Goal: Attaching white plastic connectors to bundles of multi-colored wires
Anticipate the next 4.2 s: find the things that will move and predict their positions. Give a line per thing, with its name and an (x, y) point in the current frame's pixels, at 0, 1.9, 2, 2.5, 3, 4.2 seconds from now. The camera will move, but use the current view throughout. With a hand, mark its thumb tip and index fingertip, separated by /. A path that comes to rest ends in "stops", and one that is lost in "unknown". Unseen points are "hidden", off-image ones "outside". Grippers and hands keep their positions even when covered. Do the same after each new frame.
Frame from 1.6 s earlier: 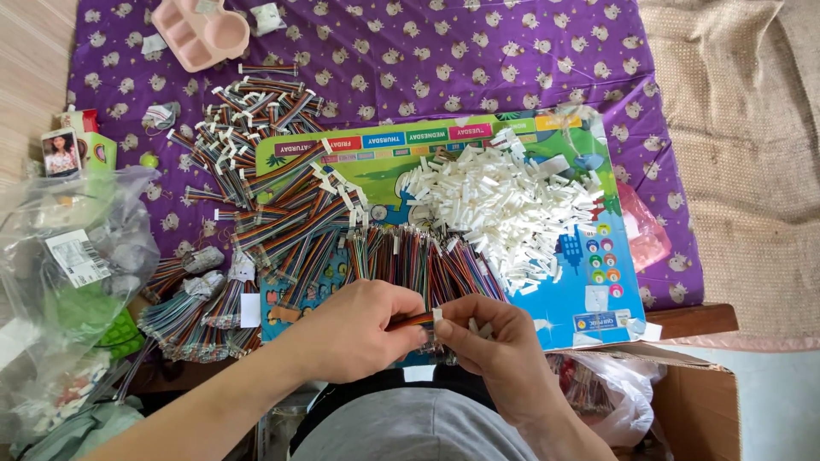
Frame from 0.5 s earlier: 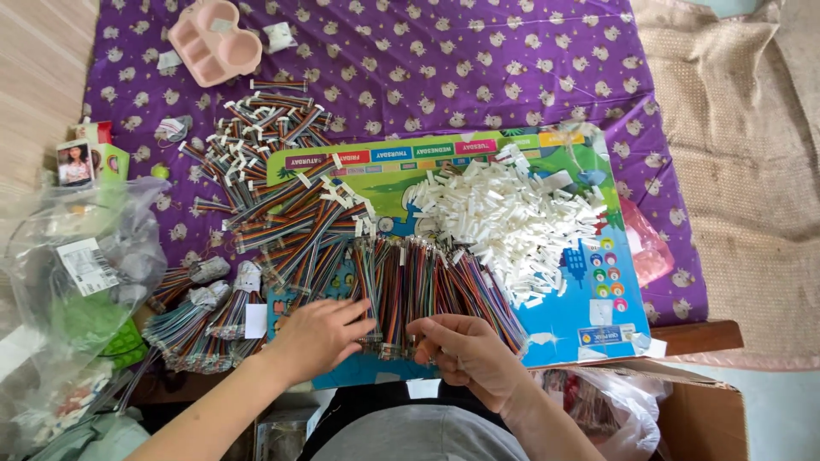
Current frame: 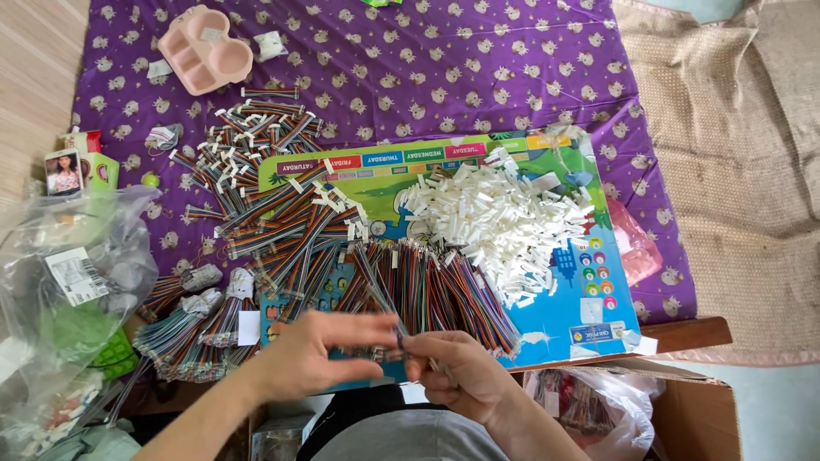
bunch of wire harnesses with white connectors: (295, 230) (282, 107) (293, 112) (325, 128) (275, 84) (264, 119)
multi-colored wire strip: (382, 302) (383, 275) (394, 276) (359, 230) (368, 242) (371, 310)
left hand: (377, 376)/(397, 339) (303, 123)/(297, 107) (313, 128)/(314, 109) (346, 140)/(340, 125) (303, 86)/(297, 69) (222, 328)/(229, 333)
right hand: (406, 341)/(420, 358) (419, 309)/(435, 327) (425, 298)/(451, 302) (357, 227)/(353, 246) (373, 241)/(372, 254) (400, 324)/(428, 344)

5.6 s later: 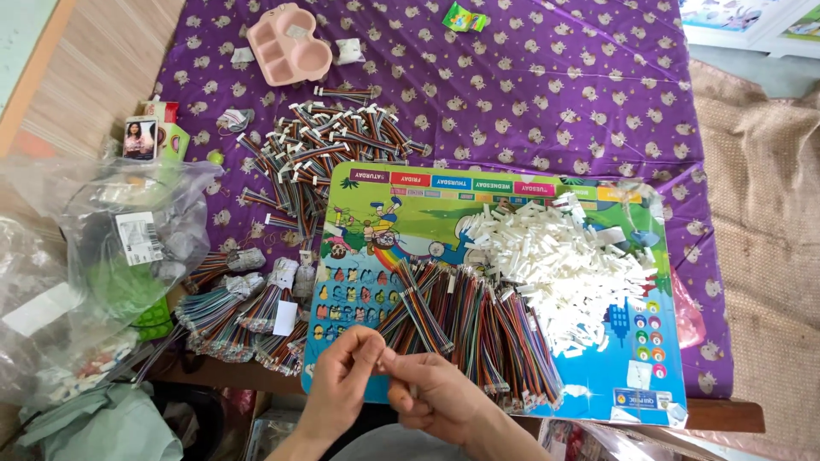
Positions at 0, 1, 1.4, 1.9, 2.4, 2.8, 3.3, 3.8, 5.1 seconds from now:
multi-colored wire strip: hidden (420, 334) (420, 334) (420, 334) (425, 349) (421, 335) (460, 323) (472, 308) (524, 401)
left hand: (378, 341)/(385, 359) (343, 368)/(343, 340) (320, 380)/(337, 376) (283, 382)/(289, 428) (297, 387)/(287, 400) (283, 340)/(281, 331) (452, 362)/(476, 359) (489, 352)/(499, 353) (528, 375)/(500, 395)
right hand: (383, 354)/(385, 379) (388, 373)/(407, 395) (395, 384)/(402, 397) (422, 377)/(451, 381) (446, 375)/(456, 388) (453, 383)/(448, 377) (457, 386)/(458, 397) (475, 387)/(469, 421) (545, 345)/(541, 416)

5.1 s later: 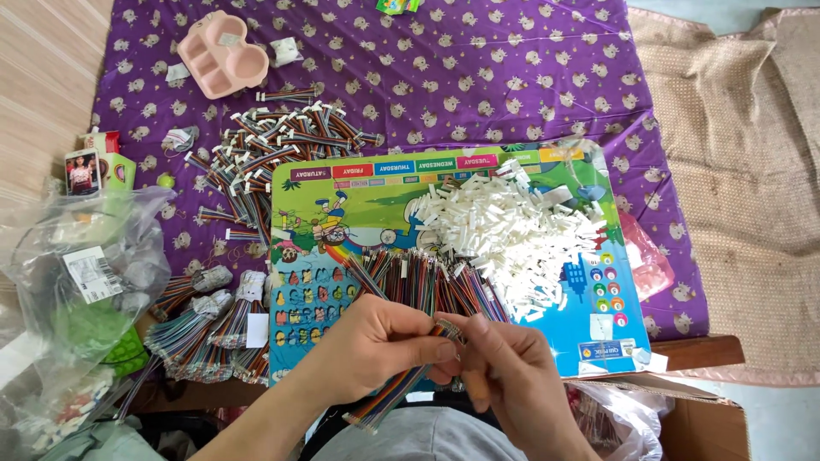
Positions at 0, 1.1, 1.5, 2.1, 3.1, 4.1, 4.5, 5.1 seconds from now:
multi-colored wire strip: (404, 375) (420, 346) (425, 357) (421, 378) (413, 383) (419, 375) (425, 366) (425, 356)
white plastic connector: hidden hidden (462, 335) (441, 359) (462, 382) (464, 383) (467, 368) (461, 353)
left hand: (455, 348)/(430, 372) (444, 342)/(451, 351) (443, 364)/(441, 383) (444, 389)/(442, 403) (440, 393)/(427, 405) (440, 391)/(435, 398) (443, 382)/(432, 394) (445, 376)/(433, 388)
right hand: (472, 315)/(473, 386) (464, 316)/(432, 321) (455, 344)/(442, 325) (445, 373)/(441, 368) (458, 380)/(455, 379) (461, 386)/(464, 386) (458, 373)/(451, 367) (449, 368)/(443, 360)

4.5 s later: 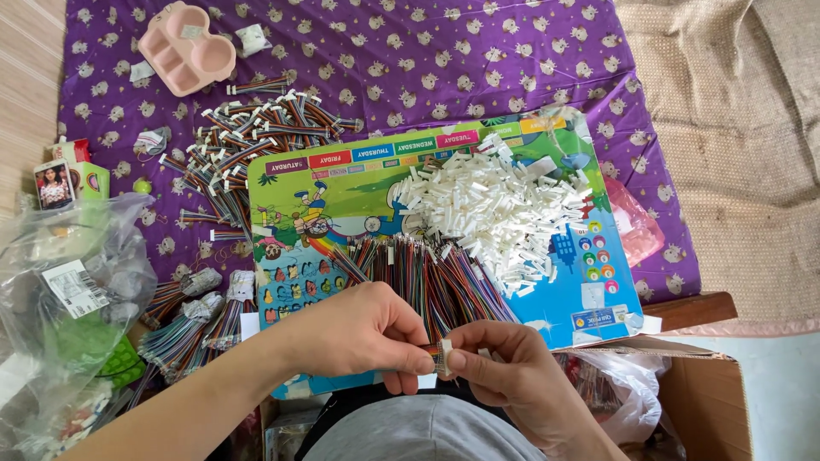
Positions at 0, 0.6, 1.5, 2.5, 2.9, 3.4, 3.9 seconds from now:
multi-colored wire strip: (404, 357) (406, 345) (403, 345) (315, 211) stops
multi-colored wire strip: (350, 268) (350, 268) (350, 268) (350, 268) (378, 295) (400, 263) (399, 263)
white plastic connector: (446, 356) (442, 340) (431, 341) (367, 199) stops
left hand: (432, 368)/(422, 382) (436, 361)/(424, 375) (418, 360)/(395, 386) (365, 243)/(377, 218) (386, 295)/(390, 293) (430, 321)/(445, 314) (426, 316)/(449, 310)
right hand: (450, 356)/(443, 351) (441, 352)/(435, 345) (428, 359)/(430, 358) (467, 289)/(452, 302) (401, 309)/(402, 319) (424, 326)/(427, 347) (427, 334)/(437, 355)

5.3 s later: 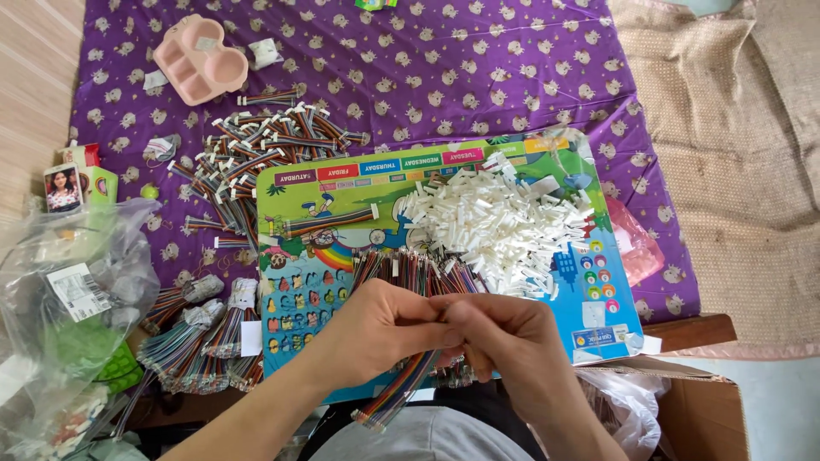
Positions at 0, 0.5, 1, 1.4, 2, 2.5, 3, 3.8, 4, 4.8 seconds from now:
multi-colored wire strip: (410, 371) (409, 392) (396, 385) (415, 360) (411, 386) (401, 393) (389, 400) (416, 384) (410, 385) (415, 360)
white plastic connector: hidden hidden hidden (464, 323) (438, 358) (447, 371) (456, 389) (455, 375) (447, 384) (450, 358)
left hand: (464, 330)/(449, 358) (458, 350)/(451, 370) (454, 340)/(459, 352) (439, 353)/(438, 372) (440, 380)/(447, 390) (432, 387)/(435, 397) (435, 392)/(431, 406) (435, 385)/(418, 402) (428, 391)/(415, 405) (437, 368)/(408, 387)
right hand: (454, 306)/(429, 304) (467, 311)/(435, 325) (462, 320)/(442, 319) (465, 332)/(462, 311) (444, 350)/(427, 354) (447, 373)/(440, 367) (456, 386)/(443, 373) (446, 374)/(442, 366) (435, 385)/(434, 381) (442, 360)/(436, 358)

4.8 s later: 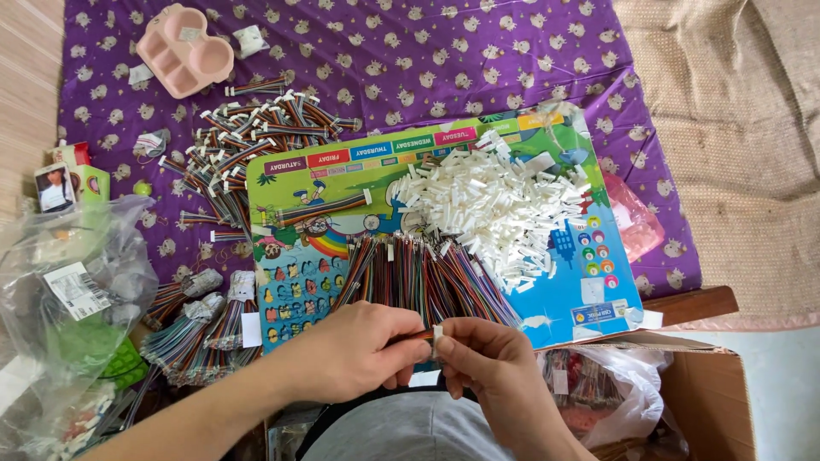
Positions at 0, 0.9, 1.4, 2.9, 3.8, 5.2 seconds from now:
multi-colored wire strip: (404, 341) (318, 212) stops
multi-colored wire strip: hidden (330, 324) (367, 303) (393, 308) (401, 370) (394, 380)
white plastic connector: (438, 337) (360, 193) stops
left hand: (432, 349)/(403, 370) (342, 312)/(320, 307) (375, 321)/(355, 335) (385, 256)/(402, 261) (439, 329)/(429, 351) (428, 335)/(441, 336)
right hand: (437, 341)/(432, 340) (464, 299)/(451, 298) (371, 363)/(384, 394) (419, 393)/(398, 394) (434, 288)/(424, 306) (441, 290)/(468, 359)

